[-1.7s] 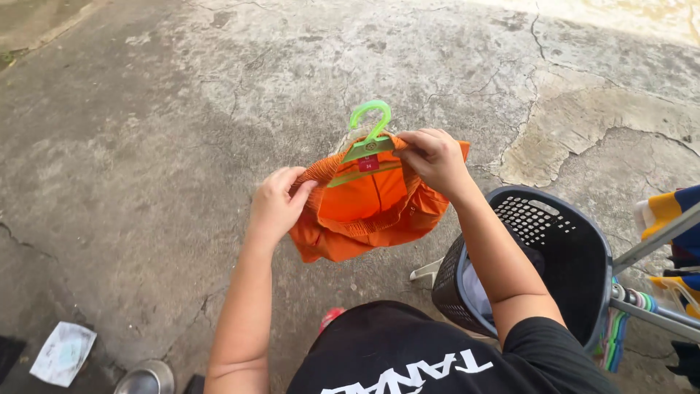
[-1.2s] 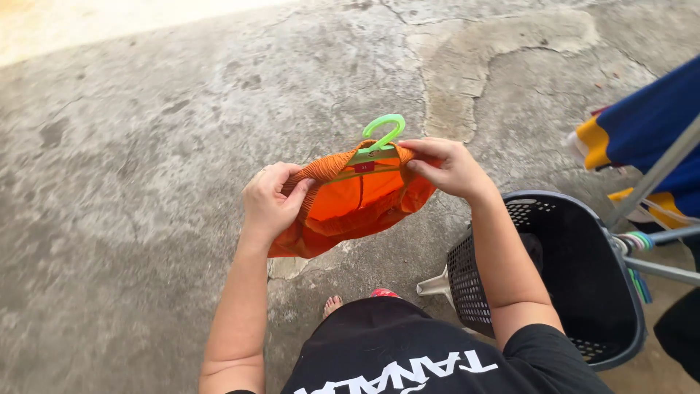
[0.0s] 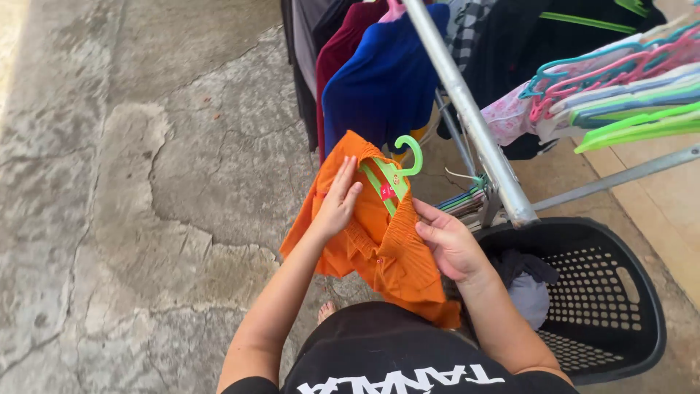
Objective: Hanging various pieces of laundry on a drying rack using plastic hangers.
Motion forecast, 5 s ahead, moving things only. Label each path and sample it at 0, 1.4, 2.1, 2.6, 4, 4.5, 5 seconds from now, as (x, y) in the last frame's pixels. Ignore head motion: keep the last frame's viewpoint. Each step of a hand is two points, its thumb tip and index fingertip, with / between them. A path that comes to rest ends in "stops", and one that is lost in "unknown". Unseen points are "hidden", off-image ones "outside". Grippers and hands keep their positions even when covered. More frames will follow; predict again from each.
orange shorts: (366, 235) outside stops
light green plastic hanger: (394, 177) (459, 46) hidden hidden hidden hidden hidden
dark gray shorts: (523, 268) (523, 268) (523, 268) (547, 268) outside outside outside
left hand: (359, 184)/(355, 158) (451, 213)/(463, 211) (501, 289)/(508, 283) (507, 292)/(512, 238) outside outside outside
right hand: (419, 224)/(404, 199) (456, 212)/(458, 200) (458, 300)/(476, 267) (522, 267)/(525, 256) outside outside outside

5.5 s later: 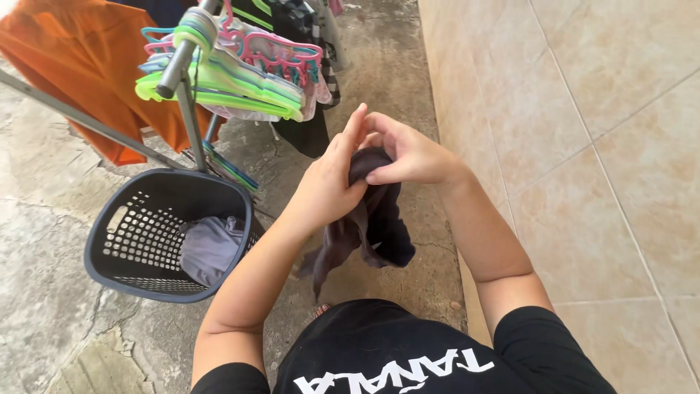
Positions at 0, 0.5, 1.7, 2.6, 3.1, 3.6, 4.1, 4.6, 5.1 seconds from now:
dark gray shorts: (361, 219) (329, 199) (343, 162) (343, 166) (344, 181) (361, 198) (340, 225) (324, 221) (300, 238)
white plastic hanger: hidden hidden hidden (269, 81) (384, 79) (320, 191) (279, 185) (267, 181) (246, 193)
left hand: (363, 181)/(351, 108) (287, 146)/(296, 126) (329, 159)/(311, 157) (326, 163)/(313, 157) (316, 150)/(307, 146) (311, 201)/(303, 183) (235, 307)/(218, 295) (294, 256)/(260, 256) (261, 284)/(251, 305)
right hand: (370, 178)/(355, 148) (393, 184)/(376, 175) (372, 123)/(365, 127) (275, 88)/(269, 94) (401, 121)/(389, 120) (344, 167)/(337, 171) (307, 138)/(304, 137) (282, 157)/(277, 150) (279, 149)/(260, 118)

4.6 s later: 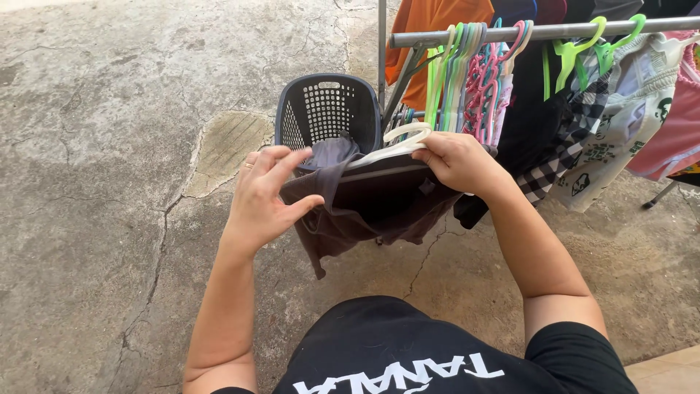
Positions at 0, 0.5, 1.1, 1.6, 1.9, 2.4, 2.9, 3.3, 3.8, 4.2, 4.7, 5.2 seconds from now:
dark gray shorts: (366, 206) (348, 198) (331, 219) (356, 218) (321, 220) (249, 178) (232, 75) (279, 9) outside outside outside outside
white plastic hanger: (388, 152) (368, 140) (351, 152) (348, 151) (301, 154) (223, 100) (246, 12) outside outside outside outside outside
left hand: (326, 194)/(313, 165) (300, 183)/(283, 184) (287, 196)/(274, 194) (303, 219)/(271, 192) (218, 238)/(184, 214) (173, 168)/(138, 156) (176, 31)/(140, 3) outside outside outside outside outside
right hand: (415, 153)/(420, 146) (426, 150)/(442, 120) (396, 144)/(398, 124) (376, 152)/(379, 140) (331, 157)/(334, 140) (251, 108)/(255, 90) (262, 21)/(268, 6) outside outside outside outside outside

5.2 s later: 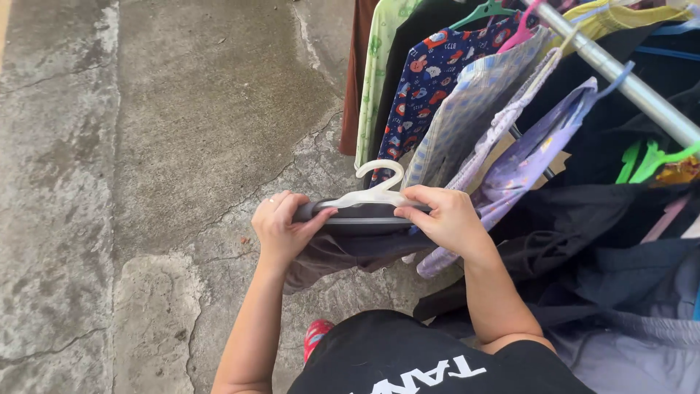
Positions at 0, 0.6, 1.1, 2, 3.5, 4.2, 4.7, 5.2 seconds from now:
dark gray shorts: (355, 243) (385, 179) (404, 159) (440, 120) (451, 93) (451, 93) (451, 93) hidden
white plastic hanger: (374, 197) (401, 161) (458, 147) (535, 77) (513, 69) (513, 69) (513, 69) hidden
navy patterned garment on teal hanger: (427, 88) (427, 88) (459, 40) (430, 92) (401, 65) (414, 56) (453, 20) hidden
black garment on mint hanger: (402, 66) (402, 66) (402, 66) (402, 66) (394, 52) (390, 38) outside hidden
left hand: (331, 208)/(303, 206) (371, 134)/(357, 116) (443, 60)/(450, 48) (448, 83)/(469, 60) (410, 46)/(431, 22) (401, 36)/(426, 13) (429, 93)/(439, 83) (494, 381)/outside
right hand: (399, 209)/(402, 192) (402, 183)/(398, 173) (438, 162)/(439, 161) (521, 64)/(517, 69) (421, 54)/(453, 19) (436, 67)/(463, 31) (451, 124)/(466, 105) outside

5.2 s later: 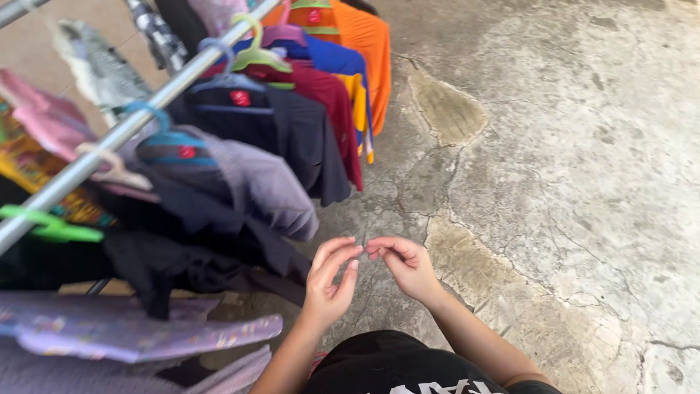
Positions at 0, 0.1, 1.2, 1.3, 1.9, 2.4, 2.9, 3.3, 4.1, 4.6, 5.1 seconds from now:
light lavender garment: hidden hidden (305, 124) (305, 124) (305, 124) (301, 160) (314, 144) (305, 114) (282, 111) (304, 100) (304, 97)
left hand: (355, 264)/(358, 250) (403, 245)/(408, 231) (400, 112)/(396, 103) (398, 108)/(393, 101) (358, 104)/(350, 106) (337, 110)/(330, 116) (341, 123)/(328, 132) (322, 130)/(315, 140) (288, 104)/(278, 106) (316, 103)/(306, 117) (325, 97)/(317, 115)
right hand: (383, 253)/(371, 244) (414, 238)/(404, 230) (408, 89)/(401, 87) (396, 80)/(390, 78) (321, 100)/(317, 103) (299, 150)/(277, 153) (330, 144)/(327, 152) (303, 92)/(296, 101) (286, 113)/(268, 114) (344, 151)/(345, 162) (333, 126)/(332, 139)

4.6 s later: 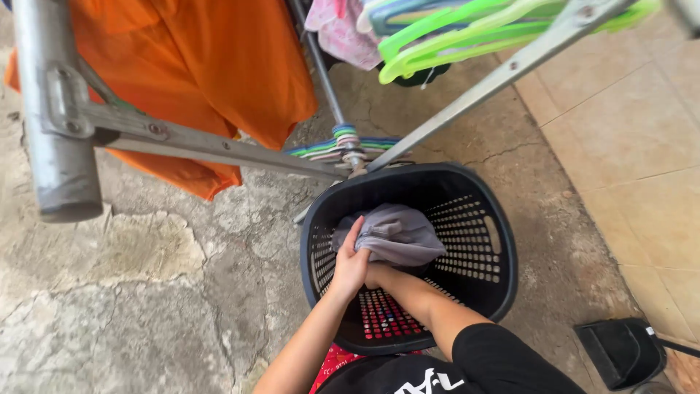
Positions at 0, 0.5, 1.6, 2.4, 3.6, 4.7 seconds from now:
light lavender garment: (394, 235) (396, 237) (368, 268) stops
black shorts with white piping: hidden (382, 291) (436, 290) (532, 301) (663, 141) (599, 104)
left hand: (368, 244)/(361, 218) (365, 262)/(351, 234) (401, 284)/(404, 268) (602, 289)/(623, 274) (545, 156)/(534, 128) (545, 135)/(524, 114)
right hand: (359, 278)/(346, 268) (373, 273)/(360, 259) (501, 269)/(494, 254) (510, 283)/(498, 260) outside (658, 74)/(620, 80)

